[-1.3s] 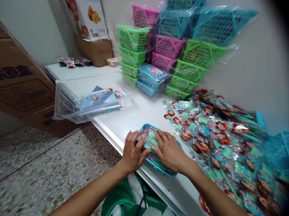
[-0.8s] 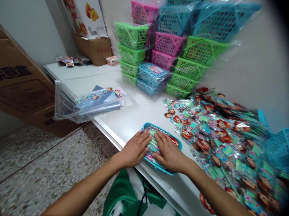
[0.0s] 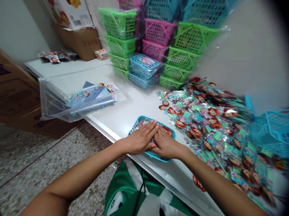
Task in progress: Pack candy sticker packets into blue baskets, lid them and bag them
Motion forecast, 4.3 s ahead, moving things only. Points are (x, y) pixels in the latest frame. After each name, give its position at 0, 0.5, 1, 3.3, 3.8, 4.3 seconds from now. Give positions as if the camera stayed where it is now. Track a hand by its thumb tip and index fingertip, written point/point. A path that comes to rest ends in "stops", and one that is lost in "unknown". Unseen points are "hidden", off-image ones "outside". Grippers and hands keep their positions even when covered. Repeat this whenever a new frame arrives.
blue perforated basket lid: (249, 104) (249, 104) (249, 104) (250, 97) (266, 88) hidden
left hand: (156, 146)/(160, 127) (156, 147)/(159, 128) (156, 147)/(164, 132) unknown
right hand: (149, 145)/(148, 126) (157, 152)/(156, 129) (155, 150)/(158, 132) (249, 97)/(254, 98) outside unknown

